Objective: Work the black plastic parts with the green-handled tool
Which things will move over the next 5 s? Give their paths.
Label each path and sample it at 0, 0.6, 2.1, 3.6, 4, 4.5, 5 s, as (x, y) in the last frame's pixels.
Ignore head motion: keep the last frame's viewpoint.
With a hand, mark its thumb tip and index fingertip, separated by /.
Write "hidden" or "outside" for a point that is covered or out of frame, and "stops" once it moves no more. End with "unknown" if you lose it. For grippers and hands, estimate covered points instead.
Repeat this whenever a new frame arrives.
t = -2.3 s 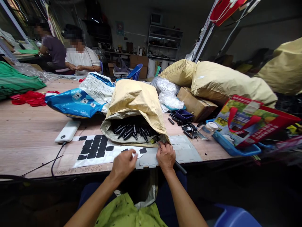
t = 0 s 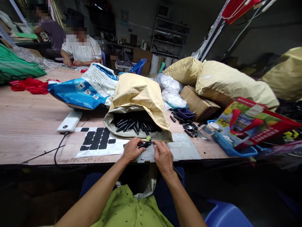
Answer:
green-tipped hand tool: (151, 141) (156, 138) (156, 138) (151, 143) (153, 140) (156, 138) (157, 138)
left hand: (144, 148)/(143, 144) (144, 146)/(143, 145) (125, 129)/(124, 127) (143, 147)/(143, 144) (143, 147)/(143, 144) (143, 145)/(143, 144) (143, 143)/(143, 144)
right hand: (156, 146)/(153, 140) (160, 144)/(159, 140) (160, 145)/(160, 140) (156, 150)/(152, 142) (157, 146)/(154, 140) (161, 144)/(160, 139) (160, 144)/(160, 139)

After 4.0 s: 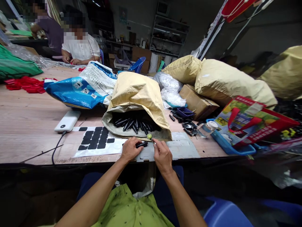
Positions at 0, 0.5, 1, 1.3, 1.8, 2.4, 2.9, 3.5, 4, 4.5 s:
green-tipped hand tool: (151, 139) (155, 137) (156, 137) (156, 137) (155, 137) (156, 137) (156, 137) (152, 142) (148, 144) (157, 136)
black plastic part: (141, 144) (141, 145) (142, 145) (145, 167) (141, 162) hidden hidden hidden hidden hidden
left hand: (142, 146)/(142, 143) (142, 145)/(142, 143) (142, 142)/(142, 143) (144, 166)/(146, 165) (139, 163)/(140, 163) (127, 127)/(126, 126) (144, 146)/(145, 143) stops
right hand: (156, 145)/(153, 139) (160, 143)/(159, 138) (159, 143)/(159, 138) (160, 143)/(159, 138) (160, 143)/(159, 138) (160, 143)/(159, 138) (160, 143)/(159, 138) (157, 148)/(154, 141) (153, 151)/(149, 143) (161, 141)/(159, 136)

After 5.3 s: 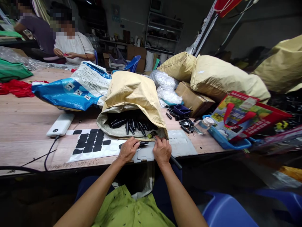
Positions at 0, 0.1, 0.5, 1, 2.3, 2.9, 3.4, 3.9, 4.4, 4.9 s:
green-tipped hand tool: (153, 135) (152, 136) (153, 136) (153, 136) (147, 141) (147, 139) (153, 136) stops
black plastic part: hidden hidden hidden hidden (138, 145) (138, 145) (138, 145) (139, 145) (143, 175) hidden
left hand: (139, 142)/(141, 144) (140, 146)/(142, 148) (132, 176)/(133, 179) (131, 130)/(127, 130) (140, 146)/(139, 144) (139, 147)/(139, 143) (139, 146)/(139, 144) (139, 143)/(139, 144) (142, 174)/(143, 174) (138, 153)/(139, 157)
right hand: (157, 141)/(156, 136) (157, 141)/(156, 136) (157, 141)/(156, 136) (157, 141)/(156, 136) (153, 147)/(149, 141) (153, 145)/(150, 139) (157, 142)/(156, 137) stops

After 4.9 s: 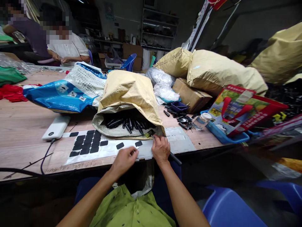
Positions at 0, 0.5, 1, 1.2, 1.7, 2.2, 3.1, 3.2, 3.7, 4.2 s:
green-tipped hand tool: (151, 134) (151, 134) (150, 135) (151, 135) (150, 135) (143, 139) (150, 134) stops
left hand: (136, 152)/(137, 155) (130, 130)/(126, 132) (135, 146)/(134, 144) (136, 146)/(135, 143) (137, 145)/(136, 143) (137, 145)/(136, 142) (136, 141)/(136, 142) (135, 140)/(136, 142) (136, 147)/(138, 149) (126, 177)/(127, 175)
right hand: (155, 140)/(154, 135) (155, 140)/(154, 135) (155, 140)/(154, 135) (155, 140)/(154, 135) (155, 141)/(152, 136) (148, 145)/(145, 139) (154, 140)/(153, 135) stops

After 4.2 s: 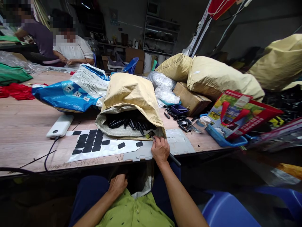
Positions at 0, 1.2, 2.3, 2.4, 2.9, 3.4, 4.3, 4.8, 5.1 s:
green-tipped hand tool: (151, 136) (150, 136) (140, 143) (143, 139) (149, 134) stops
left hand: (126, 177)/(127, 175) (137, 145)/(137, 143) (138, 146)/(137, 142) (138, 146)/(137, 143) (136, 141)/(137, 144) (136, 140)/(135, 146) (134, 179)/(134, 178) (135, 125)/(131, 126) (137, 134)/(135, 134)
right hand: (154, 141)/(154, 136) (154, 141)/(154, 136) (146, 147)/(142, 141) (148, 144)/(145, 139) (153, 140)/(152, 135) stops

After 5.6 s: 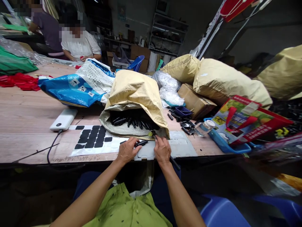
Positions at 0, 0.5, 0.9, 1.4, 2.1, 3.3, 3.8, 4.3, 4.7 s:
green-tipped hand tool: (153, 134) (147, 141) (144, 143) (151, 134) stops
black plastic part: (140, 144) (139, 143) (138, 144) (140, 144) (145, 151) hidden hidden hidden hidden
left hand: (140, 145)/(140, 142) (140, 146)/(139, 142) (140, 146)/(139, 142) (140, 144)/(139, 143) (142, 153)/(143, 152) unknown
right hand: (157, 140)/(156, 135) (153, 146)/(149, 140) (149, 148)/(145, 141) (156, 140)/(154, 135) (156, 140)/(155, 135) (155, 142)/(154, 138) stops

